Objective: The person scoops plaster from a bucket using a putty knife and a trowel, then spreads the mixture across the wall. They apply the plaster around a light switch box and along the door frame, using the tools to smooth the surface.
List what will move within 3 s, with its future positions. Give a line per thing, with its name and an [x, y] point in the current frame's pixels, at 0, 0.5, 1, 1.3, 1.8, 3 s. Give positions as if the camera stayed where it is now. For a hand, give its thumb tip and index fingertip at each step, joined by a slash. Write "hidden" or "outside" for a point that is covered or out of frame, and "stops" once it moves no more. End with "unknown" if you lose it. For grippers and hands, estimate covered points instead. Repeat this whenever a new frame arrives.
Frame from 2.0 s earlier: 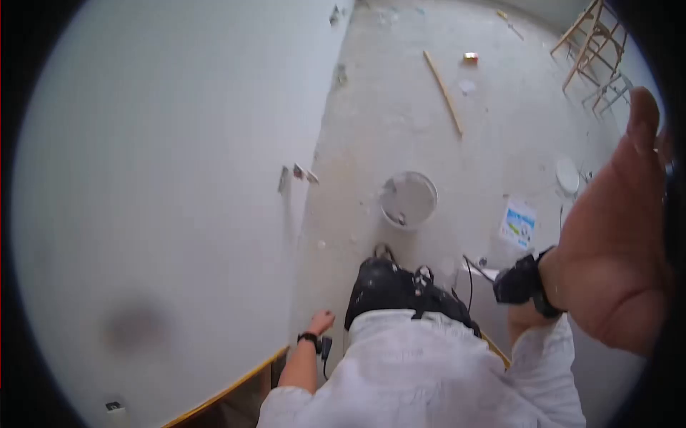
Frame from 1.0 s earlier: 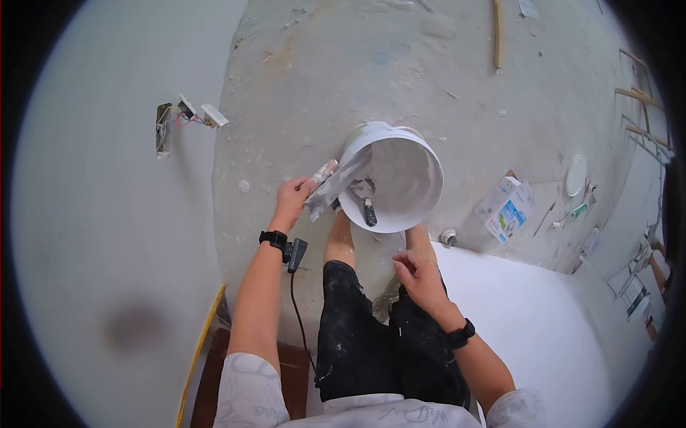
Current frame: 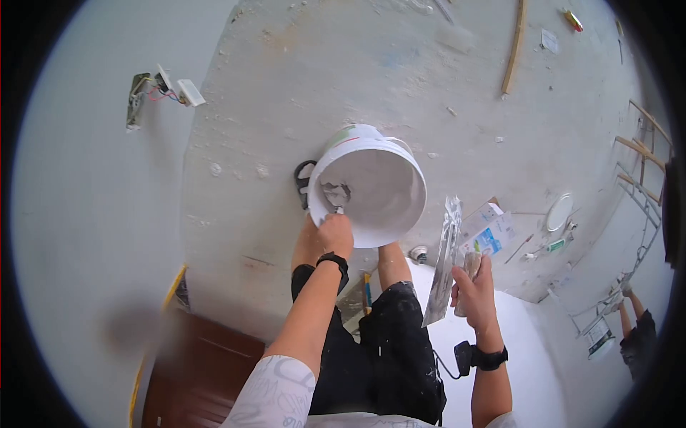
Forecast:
rectangular steel plastering trowel: [449, 261] [449, 258] [366, 183] [341, 210] [378, 228] hidden
putty knife with black handle: [338, 200] [355, 200] [295, 254] [295, 263] [303, 250] hidden
left hand: [343, 221]/[339, 222] [349, 228]/[340, 228] [276, 274]/[278, 287] [273, 279]/[277, 288] [263, 289]/[264, 294] unknown
right hand: [456, 270]/[466, 259] [467, 249]/[463, 255] [370, 181]/[373, 184] [343, 192]/[346, 205] [422, 283]/[418, 268] unknown

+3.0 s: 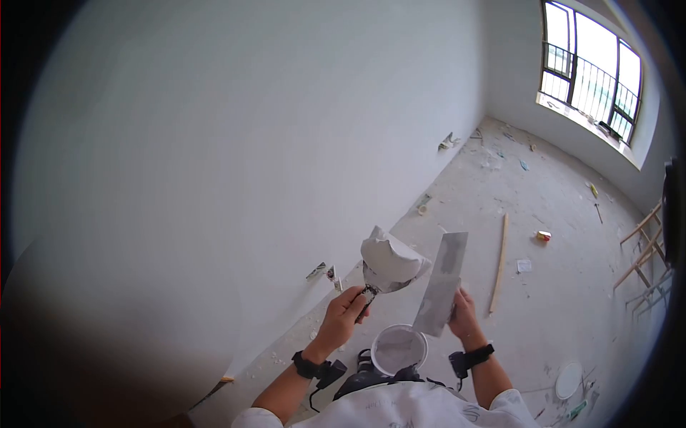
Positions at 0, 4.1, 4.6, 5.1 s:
rectangular steel plastering trowel: [442, 284] hidden hidden [380, 62]
putty knife with black handle: [386, 269] hidden hidden [87, 216]

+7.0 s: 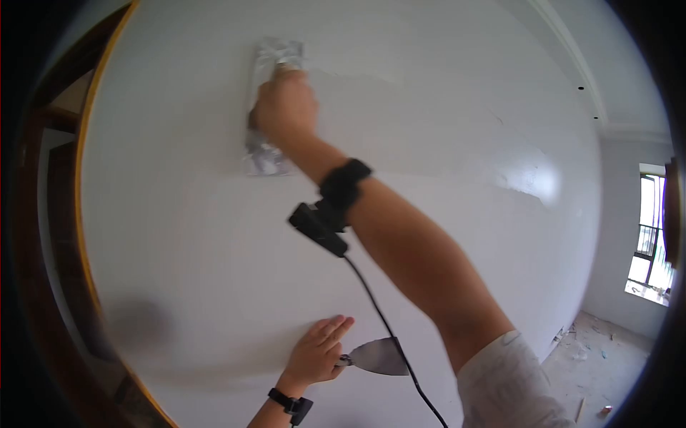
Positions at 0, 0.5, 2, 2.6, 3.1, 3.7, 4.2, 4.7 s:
rectangular steel plastering trowel: [274, 106] [142, 194] [528, 214] [591, 149] hidden [458, 58] [491, 81] [532, 118]
putty knife with black handle: [372, 357] [335, 370] hidden outside hidden hidden hidden hidden
left hand: [343, 350]/[332, 354] [310, 363]/[301, 360] [312, 408]/[305, 404] outside unknown
right hand: [271, 89]/[286, 81] [146, 187]/[158, 176] [539, 204]/[533, 207] [626, 91]/[588, 98] unknown

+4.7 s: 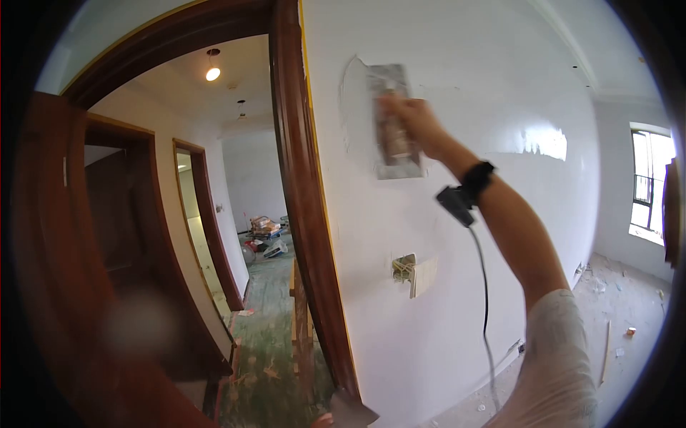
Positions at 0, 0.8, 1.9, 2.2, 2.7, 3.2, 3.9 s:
rectangular steel plastering trowel: [394, 121] [478, 100] [387, 87] [329, 82] [439, 87] [333, 91] [417, 85]
putty knife with black handle: [349, 412] [283, 322] [324, 313] [336, 300] [347, 300] stops
left hand: outside/[337, 423] [326, 322]/[327, 328] [329, 309]/[304, 300] [338, 307]/[324, 301] [339, 305]/[324, 315] [340, 308]/[325, 313] [339, 306]/[326, 308]
right hand: [385, 96]/[387, 115] [473, 86]/[470, 85] [387, 57]/[380, 79] [317, 54]/[322, 71] [430, 59]/[431, 73] [318, 62]/[327, 85] [403, 58]/[408, 73]

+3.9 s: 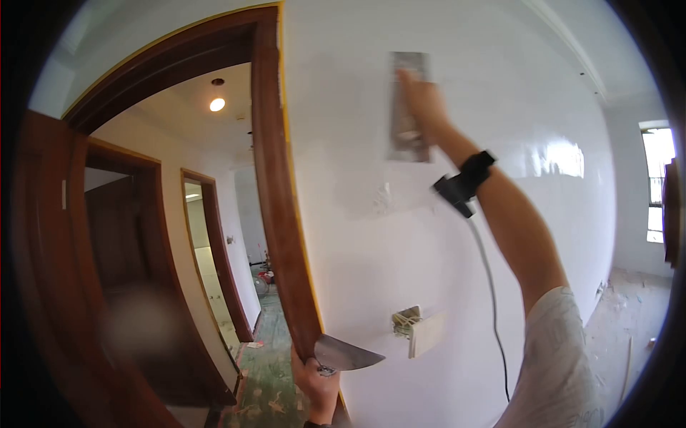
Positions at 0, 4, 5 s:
rectangular steel plastering trowel: [409, 107] hidden [493, 93]
putty knife with black handle: [343, 356] hidden [551, 336]

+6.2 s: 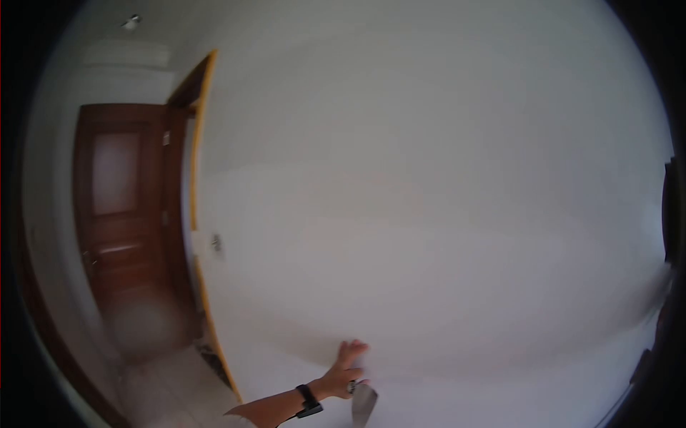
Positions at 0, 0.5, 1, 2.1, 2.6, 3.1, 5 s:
rectangular steel plastering trowel: [594, 190] [500, 128] [179, 171] [156, 187] [168, 188] [184, 188] hidden
putty knife with black handle: [362, 401] [290, 406] [192, 377] [175, 332] hidden hidden hidden
left hand: [364, 384]/[350, 380] [293, 398]/[288, 393] [184, 377]/[191, 379] [171, 338]/[171, 338] unknown

